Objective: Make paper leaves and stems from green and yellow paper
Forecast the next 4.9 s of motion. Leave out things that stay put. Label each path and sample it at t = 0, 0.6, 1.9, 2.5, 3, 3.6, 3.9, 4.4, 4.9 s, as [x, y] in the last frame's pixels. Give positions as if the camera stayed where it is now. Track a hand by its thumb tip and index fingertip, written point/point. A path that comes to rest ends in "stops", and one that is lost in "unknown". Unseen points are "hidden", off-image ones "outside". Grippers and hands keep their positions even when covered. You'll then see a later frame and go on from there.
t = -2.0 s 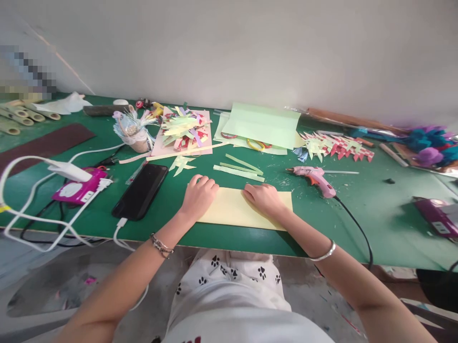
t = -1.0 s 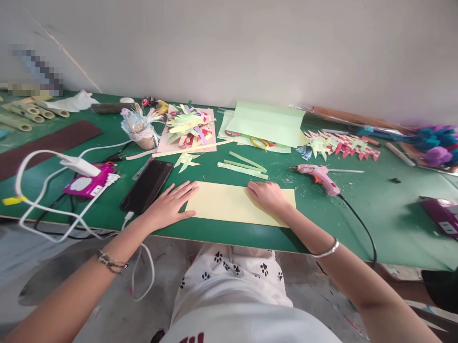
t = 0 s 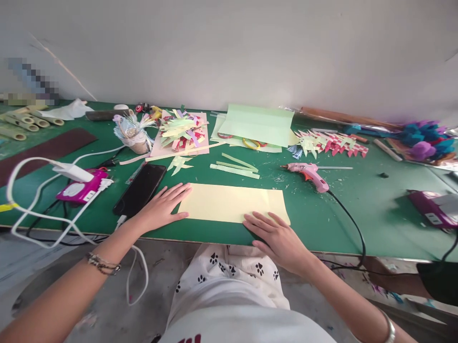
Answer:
pale yellow paper sheet: [233, 204] [234, 204] [240, 207] [265, 209] [228, 220] [228, 212] [206, 215] [215, 216] [230, 219]
right hand: [254, 242]/[243, 222] [304, 231]/[296, 223] [268, 194]/[265, 200] [301, 200]/[297, 206] [263, 195]/[259, 201] [291, 189]/[290, 201] [297, 182]/[290, 179] [243, 197]/[243, 204] [258, 202]/[259, 211]

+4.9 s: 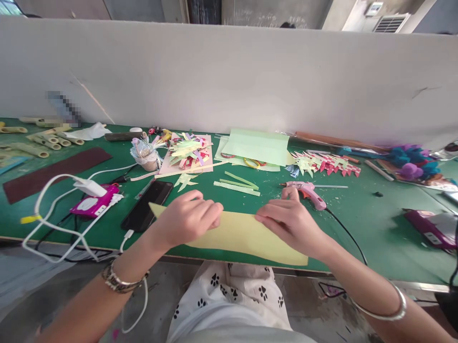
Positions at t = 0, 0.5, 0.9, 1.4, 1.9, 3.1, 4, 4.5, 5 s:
pale yellow paper sheet: [235, 232] [260, 222] [242, 213] [234, 222] [234, 219] [231, 217] [237, 213] stops
left hand: [215, 209]/[210, 224] [169, 198]/[174, 194] [196, 218]/[201, 229] [203, 228]/[195, 243] [215, 228]/[208, 243] [192, 235]/[177, 257] [226, 238]/[223, 237] [223, 225]/[220, 226] [221, 221]/[217, 224]
right hand: [260, 216]/[261, 226] [293, 216]/[292, 224] [278, 197]/[278, 207] [253, 236]/[247, 216] [228, 236]/[226, 209] [231, 209]/[229, 191] [257, 236]/[260, 247] [253, 224]/[256, 227] [257, 221]/[257, 224]

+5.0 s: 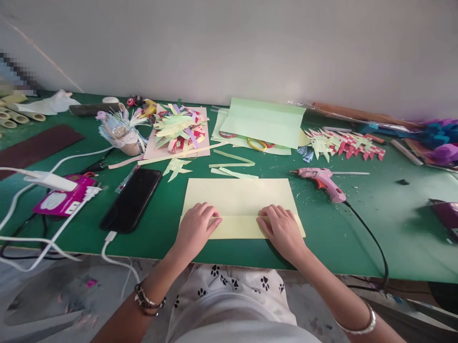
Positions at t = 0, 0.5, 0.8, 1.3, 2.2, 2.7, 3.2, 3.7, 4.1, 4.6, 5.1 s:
pale yellow paper sheet: [240, 208] [241, 208] [241, 207] [241, 207] [243, 208] [243, 208] [243, 209] [241, 209] [242, 209] [235, 210] [223, 220]
left hand: [220, 218]/[216, 221] [216, 215]/[216, 218] [247, 252]/[252, 231] [241, 276]/[252, 237] [168, 251]/[183, 244] [196, 233]/[180, 244] [195, 234]/[178, 244] [195, 233]/[176, 243] [225, 242]/[228, 226] [242, 228]/[231, 237] [212, 213]/[208, 220]
right hand: [262, 217]/[262, 220] [262, 214]/[263, 219] [262, 215]/[264, 219] [263, 216]/[264, 220] [267, 215]/[265, 217] [198, 239]/[202, 232] [238, 232]/[242, 224] [291, 231]/[300, 220] [268, 237]/[268, 223] [251, 226]/[253, 233] [325, 193]/[321, 203]

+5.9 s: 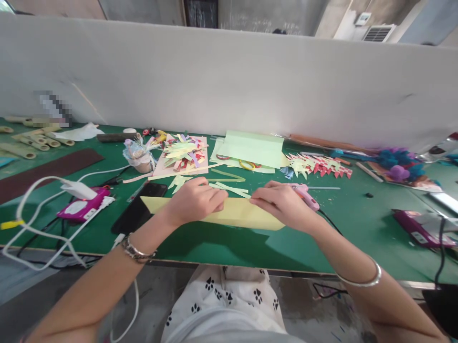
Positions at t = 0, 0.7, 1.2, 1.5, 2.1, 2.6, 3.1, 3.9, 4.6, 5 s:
pale yellow paper sheet: [225, 212] [228, 213] [234, 219] [227, 226] [220, 209] [216, 221] [218, 217] [222, 216] [224, 214] [222, 219]
left hand: [220, 194]/[216, 204] [221, 213]/[219, 201] [243, 210]/[233, 216] [216, 203]/[212, 210] [224, 233]/[225, 230] [217, 249]/[225, 235] [216, 237]/[221, 226] [192, 237]/[196, 212] [199, 221]/[195, 221] [206, 248]/[207, 228]
right hand: [252, 199]/[255, 206] [271, 209]/[268, 216] [255, 204]/[257, 218] [288, 198]/[287, 209] [271, 228]/[265, 232] [252, 239]/[249, 225] [252, 233]/[250, 237] [245, 237]/[247, 213] [260, 216]/[257, 220] [258, 240]/[254, 228]

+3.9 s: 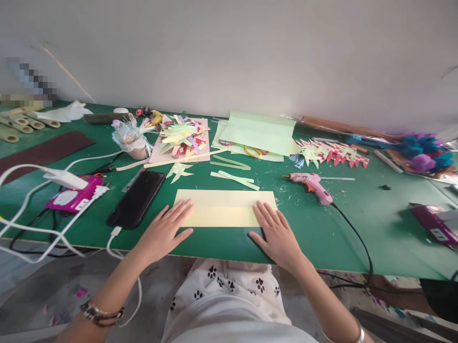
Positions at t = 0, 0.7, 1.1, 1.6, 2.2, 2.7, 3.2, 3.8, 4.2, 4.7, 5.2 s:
pale yellow paper sheet: [225, 209] [227, 207] [226, 213] [231, 210] [229, 210] [232, 207] [231, 206] [233, 203] stops
left hand: [192, 230]/[196, 204] [201, 214]/[196, 214] [209, 244]/[209, 222] [199, 217]/[201, 219] [201, 239]/[215, 232] [217, 237]/[217, 238] [206, 240]/[211, 238] [205, 231]/[203, 237] [202, 226]/[191, 233] [201, 223]/[193, 231] [184, 227]/[191, 223]
right hand: [250, 231]/[252, 205] [268, 211]/[264, 214] [265, 235]/[260, 222] [277, 216]/[272, 220] [268, 240]/[258, 239] [250, 232]/[251, 235] [277, 234]/[268, 234] [237, 226]/[240, 234] [232, 224]/[239, 229] [239, 218]/[242, 226] [238, 219]/[241, 226]

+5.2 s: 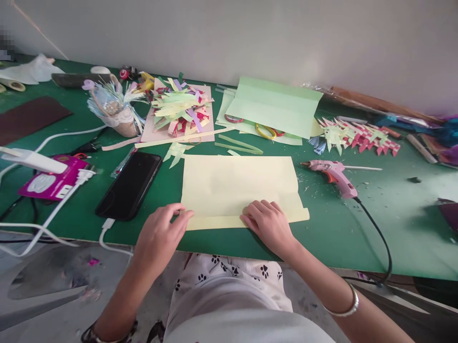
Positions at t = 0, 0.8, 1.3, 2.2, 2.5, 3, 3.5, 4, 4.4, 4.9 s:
left hand: [185, 221]/[193, 215] [208, 258]/[213, 224] [181, 249]/[191, 230] [251, 261]/[251, 225] [250, 259]/[249, 224] [242, 261]/[240, 226] [227, 264]/[225, 226] [279, 266]/[286, 225] [236, 266]/[249, 225] [194, 262]/[207, 225]
right hand: [247, 212]/[250, 219] [247, 212]/[250, 219] [247, 212]/[250, 218] [277, 211]/[280, 218] [278, 210]/[281, 218] [290, 214]/[295, 219] stops

